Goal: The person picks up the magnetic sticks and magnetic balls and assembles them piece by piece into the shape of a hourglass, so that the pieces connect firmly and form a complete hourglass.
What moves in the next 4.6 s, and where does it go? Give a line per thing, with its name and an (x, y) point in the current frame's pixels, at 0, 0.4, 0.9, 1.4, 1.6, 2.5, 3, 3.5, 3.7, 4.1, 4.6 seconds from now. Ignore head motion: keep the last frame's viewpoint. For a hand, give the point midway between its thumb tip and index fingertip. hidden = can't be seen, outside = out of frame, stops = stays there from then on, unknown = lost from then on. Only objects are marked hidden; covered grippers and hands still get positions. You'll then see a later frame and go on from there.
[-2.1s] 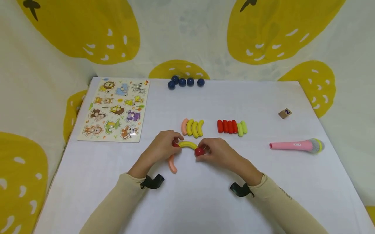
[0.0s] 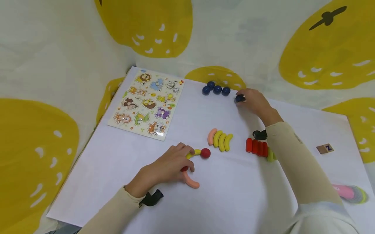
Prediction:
red magnetic ball: (184, 168) hidden hidden hidden hidden hidden hidden (192, 172) stops
pink curved magnetic stick: (189, 181) (194, 184) (204, 190) (206, 194) stops
yellow curved magnetic stick: (194, 153) (200, 153) (209, 157) (210, 161) stops
red magnetic ball: (205, 153) (209, 155) (218, 158) (220, 161) stops
dark blue magnetic ball: (240, 99) (249, 115) (244, 159) (225, 187) (221, 191) (214, 195) stops
yellow curved magnetic stick: (227, 142) (227, 142) (227, 142) (227, 142) (227, 142) (227, 142) (227, 143) (230, 145) (232, 146) (240, 156) (232, 167)
left hand: (196, 179) (194, 184) (201, 188) (206, 190) (206, 190) (204, 191) (201, 191) (206, 164) (206, 162) stops
right hand: (244, 101) (251, 119) (244, 162) (226, 190) (221, 194) (234, 171) (236, 143) (236, 146) (239, 147) (244, 162) (236, 173)

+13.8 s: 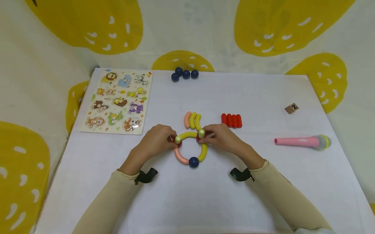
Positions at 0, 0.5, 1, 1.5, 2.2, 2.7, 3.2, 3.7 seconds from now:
red short magnetic stick: (224, 120) (224, 120) (222, 120) (219, 140) (199, 155) (196, 157) stops
right hand: (203, 141) (226, 124) (226, 123) (222, 144) (202, 158) (199, 162) (198, 163) (222, 131)

